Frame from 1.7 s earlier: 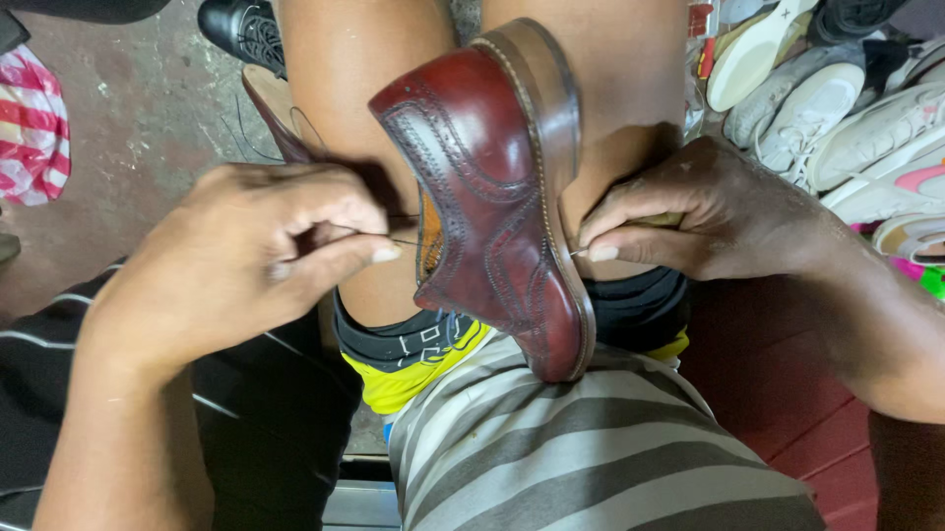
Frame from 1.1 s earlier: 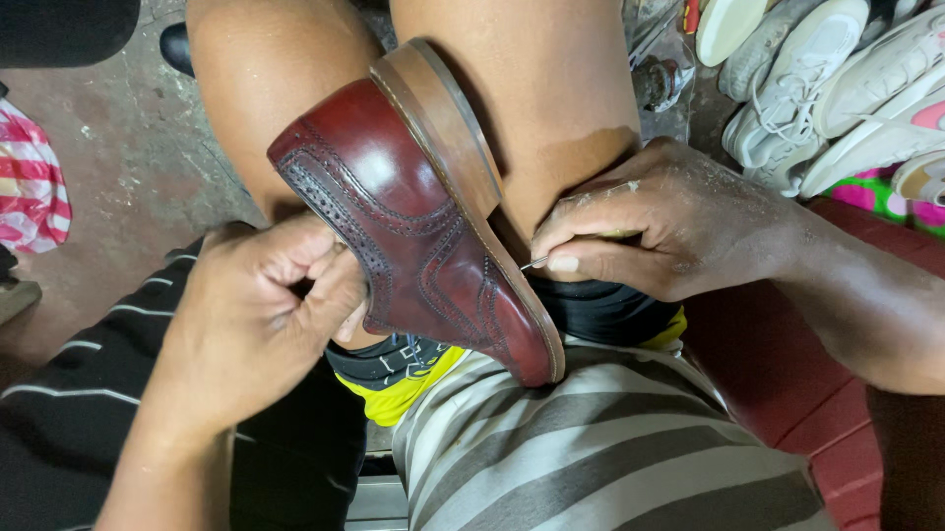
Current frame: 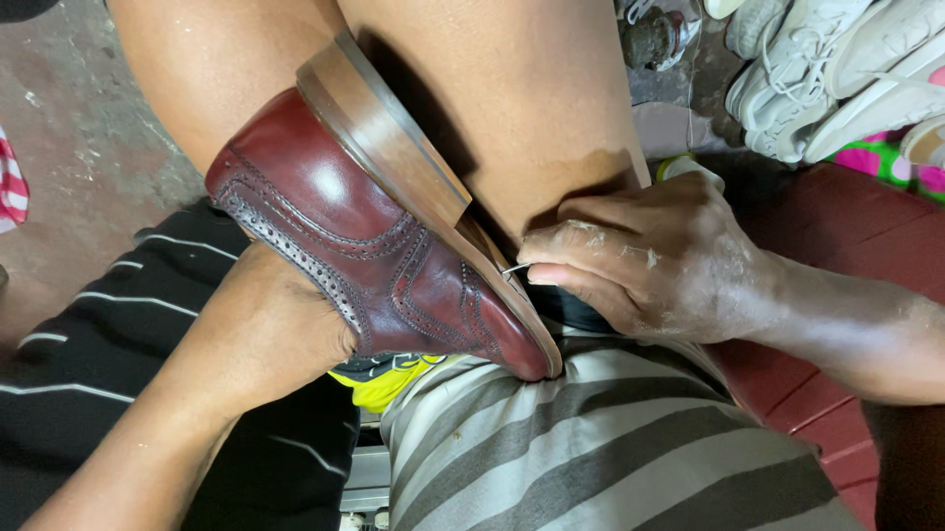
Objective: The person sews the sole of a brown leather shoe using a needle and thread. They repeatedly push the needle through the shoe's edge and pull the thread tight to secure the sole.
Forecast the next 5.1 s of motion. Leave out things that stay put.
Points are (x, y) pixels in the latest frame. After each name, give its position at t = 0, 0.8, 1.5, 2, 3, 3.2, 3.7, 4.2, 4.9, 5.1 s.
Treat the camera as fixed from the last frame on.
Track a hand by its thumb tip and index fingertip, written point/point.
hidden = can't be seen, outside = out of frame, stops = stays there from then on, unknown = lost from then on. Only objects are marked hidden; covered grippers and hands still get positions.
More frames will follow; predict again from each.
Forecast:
burgundy leather brogue shoe: (381, 221) (398, 215) (379, 225) (384, 221) (371, 202) (371, 210) (363, 198) (371, 191) (380, 240) (389, 232)
wooden-handled stitching awl needle: (529, 265) (549, 248) (565, 234) (624, 214) (584, 265) (576, 275) (655, 291) (653, 274) (651, 249) (585, 280)
black sewing thread: (509, 274) (511, 271) (513, 268) (539, 254) (490, 272) (479, 291) (542, 332) (576, 187) (505, 249) (470, 221)
left hand: (427, 308)/(415, 263) (411, 299)/(407, 261) (400, 303)/(403, 264) (271, 310)/(269, 281) (451, 301)/(439, 265) (452, 308)/(439, 250) (557, 345)/(564, 194) (598, 356)/(549, 136) (290, 327)/(258, 296) (306, 323)/(282, 293)
right hand: (551, 275)/(544, 257) (564, 281)/(541, 257) (548, 285)/(595, 213) (586, 243)/(674, 199) (522, 272)/(516, 249) (575, 298)/(588, 297) (602, 333)/(606, 329) (794, 60)/(822, 7) (619, 300)/(608, 189) (519, 355)/(536, 221)

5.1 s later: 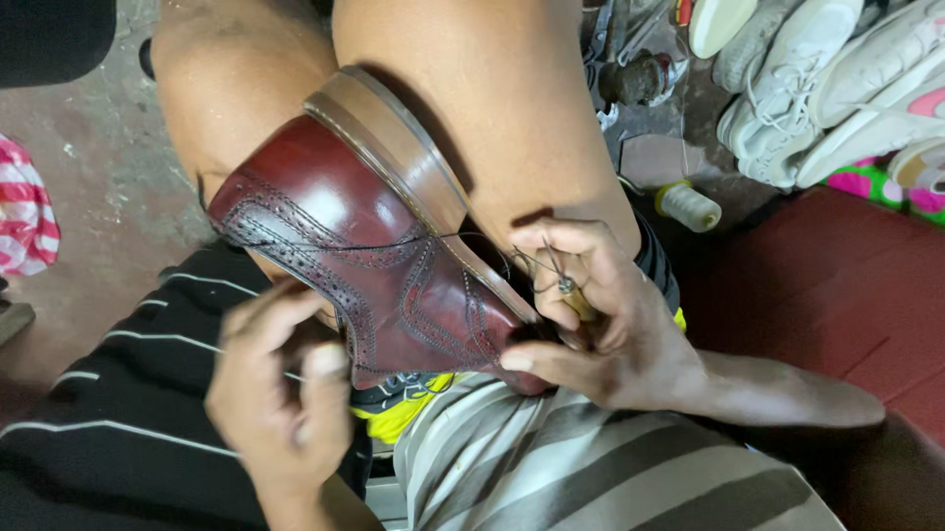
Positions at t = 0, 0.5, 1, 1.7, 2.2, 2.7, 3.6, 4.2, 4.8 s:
burgundy leather brogue shoe: (381, 248) (372, 244) (379, 245) (386, 245) (378, 251) (387, 256) (383, 245) (386, 288) (385, 275)
wooden-handled stitching awl needle: (567, 286) (545, 276) (547, 272) (493, 262) (635, 215) (595, 209) (647, 204) (490, 339) (490, 326)
black sewing thread: (458, 236) (407, 241) (423, 238) (465, 254) (537, 254) (516, 279) (525, 260) (492, 236) (492, 236)
left hand: (309, 334)/(287, 307) (108, 271)/(92, 314) (375, 312)/(367, 298) (371, 314)/(352, 311) (356, 323)/(334, 337) (412, 331)/(389, 297) (419, 314)/(405, 290) (388, 357)/(374, 318) (410, 344)/(394, 307)
right hand: (509, 360)/(518, 233) (485, 348)/(487, 233) (505, 346)/(494, 227) (543, 283)/(501, 234) (587, 243)/(602, 247) (582, 232)/(590, 260) (693, 186)/(619, 234) (558, 346)/(508, 321) (574, 345)/(510, 313)

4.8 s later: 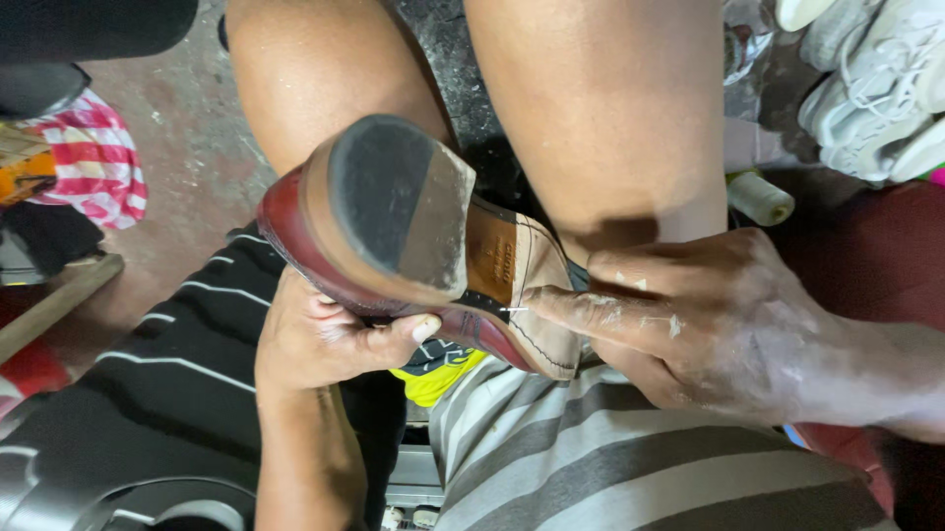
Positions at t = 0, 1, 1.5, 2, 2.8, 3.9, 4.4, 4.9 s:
burgundy leather brogue shoe: (416, 248) (420, 204) (416, 199) (553, 187) (464, 206) (437, 209) (426, 199) (439, 217)
wooden-handled stitching awl needle: (517, 308) hidden hidden hidden hidden hidden hidden (537, 232)
black sewing thread: (549, 236) hidden hidden (372, 173) hidden hidden hidden hidden
left hand: (436, 318)/(423, 280) (500, 317)/(467, 250) (488, 331)/(454, 263) (185, 198)/(125, 125) (371, 242)/(394, 250) (460, 283)/(455, 240) (449, 275)/(448, 237) (444, 275)/(448, 243)
right hand: (601, 336)/(538, 297) (568, 284)/(533, 257) (567, 255)/(549, 238) (653, 247)/(625, 237) (600, 260)/(570, 242) (589, 264)/(549, 239) (580, 259)/(540, 234) (590, 263)/(547, 239)

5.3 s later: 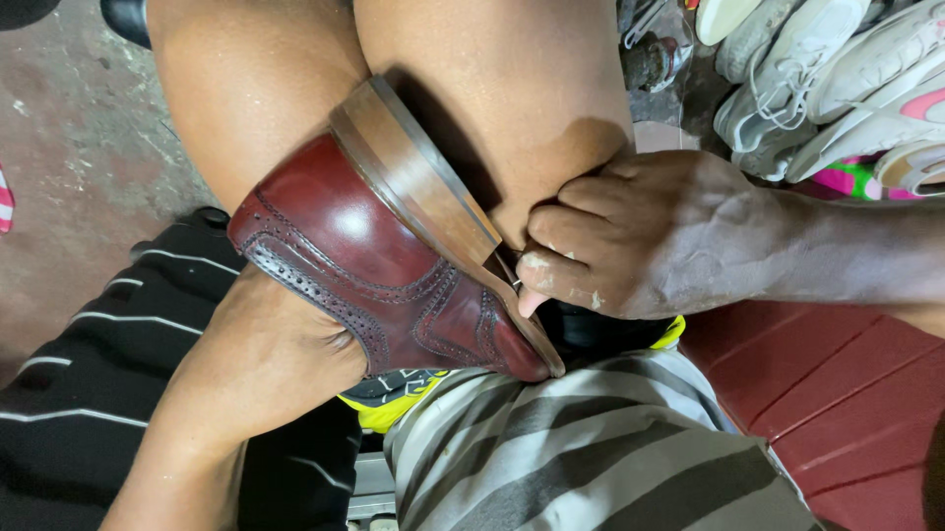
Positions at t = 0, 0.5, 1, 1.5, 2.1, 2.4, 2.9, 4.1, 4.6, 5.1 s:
burgundy leather brogue shoe: (391, 248) (392, 247) (415, 224) (418, 223) (392, 227) (403, 225) (414, 234) (405, 229) (405, 246) (408, 241)
wooden-handled stitching awl needle: (517, 285) (571, 232) (620, 234) (634, 257) (651, 310) (564, 289) hidden (577, 264) (626, 263) (525, 263)
black sewing thread: hidden (518, 258) (552, 246) (562, 269) (596, 290) (536, 291) (585, 340) (543, 256) (534, 243) (517, 212)
left hand: (408, 313)/(413, 282) (397, 311)/(404, 294) (533, 320)/(546, 279) (495, 301)/(509, 287) (519, 331)/(592, 229) (563, 353)/(553, 177) (590, 341)/(571, 167) (287, 300)/(288, 302) (358, 317)/(357, 323) (366, 321)/(344, 341)
right hand: (544, 292)/(560, 257) (564, 261)/(648, 206) (586, 270)/(663, 218) (561, 270)/(560, 233) (601, 334)/(601, 330) (547, 287)/(553, 275) (648, 246)/(640, 207) (509, 331)/(519, 237) (592, 324)/(596, 180) (567, 258)/(534, 235)

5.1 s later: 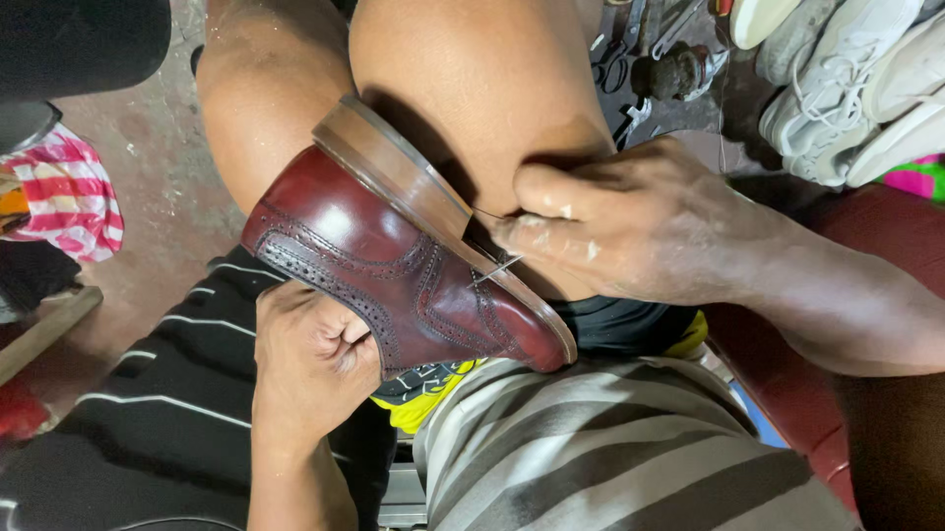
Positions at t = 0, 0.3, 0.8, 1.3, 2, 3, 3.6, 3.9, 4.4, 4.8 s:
burgundy leather brogue shoe: (402, 248) (409, 246) (417, 248) (405, 259) (418, 245) (407, 285) (395, 280) (405, 257) (382, 235) (373, 227)
wooden-handled stitching awl needle: (511, 263) (554, 258) (651, 230) (551, 229) (664, 190) (495, 334) (484, 324) (500, 279) hidden hidden
black sewing thread: (487, 215) (512, 223) (567, 260) (491, 259) (548, 240) (508, 197) stops
left hand: (373, 321)/(350, 339) (381, 334)/(369, 348) (395, 327)/(402, 290) (423, 321)/(415, 311) (291, 323)/(272, 304) (408, 352)/(394, 316) (428, 349)/(415, 311) (462, 363)/(420, 294) (455, 335)/(406, 257) (462, 333)/(411, 273)
right hand: (552, 256)/(516, 236) (572, 285)/(574, 247) (619, 274)/(636, 273) (512, 261)/(535, 259) (653, 172)/(637, 205) (574, 334)/(524, 321) (568, 337)/(504, 311) (565, 281)/(515, 266) (534, 302)/(496, 272) (494, 281)/(467, 257)

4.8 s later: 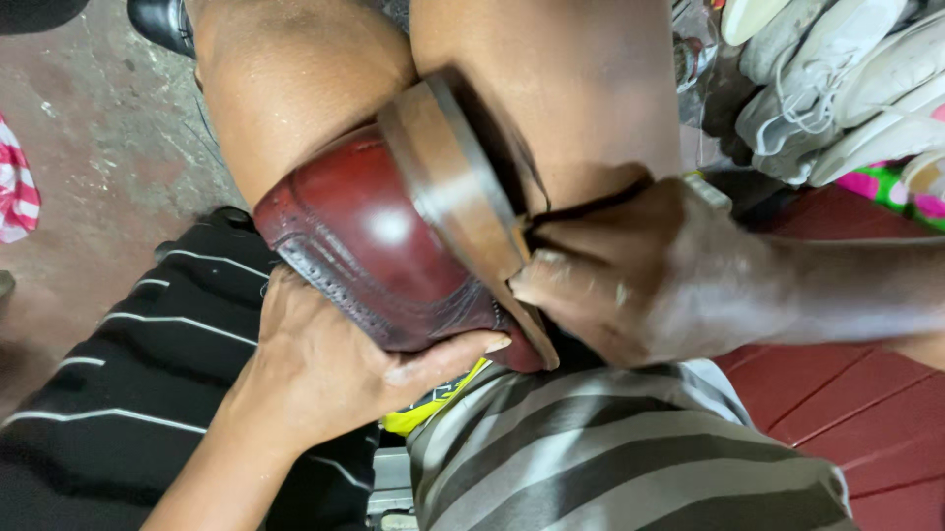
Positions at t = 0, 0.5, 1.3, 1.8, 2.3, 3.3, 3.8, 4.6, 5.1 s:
burgundy leather brogue shoe: (411, 229) (450, 250) (430, 257) (420, 253) (418, 253) (420, 287) (397, 264) (410, 245) (409, 249)
wooden-handled stitching awl needle: hidden hidden hidden hidden hidden (627, 262) (648, 335) (585, 335) hidden
black sewing thread: (540, 184) (540, 190) (538, 199) (530, 178) (528, 174) (531, 269) (527, 259) (513, 320) (603, 226)
left hand: (497, 351)/(443, 281) (412, 422)/(367, 385) (395, 311)/(409, 284) (417, 313)/(423, 269) (415, 312)/(412, 271) (388, 346)/(374, 340) (525, 342)/(526, 341) (554, 356)/(574, 280) (596, 365)/(586, 281)
right hand: (532, 294)/(508, 267) (580, 313)/(557, 282) (558, 312)/(528, 284) (558, 298)/(527, 274) (569, 304)/(546, 272) (591, 290)/(672, 256) (584, 409)/(564, 316) (550, 348)/(540, 317) (731, 199)/(741, 147)

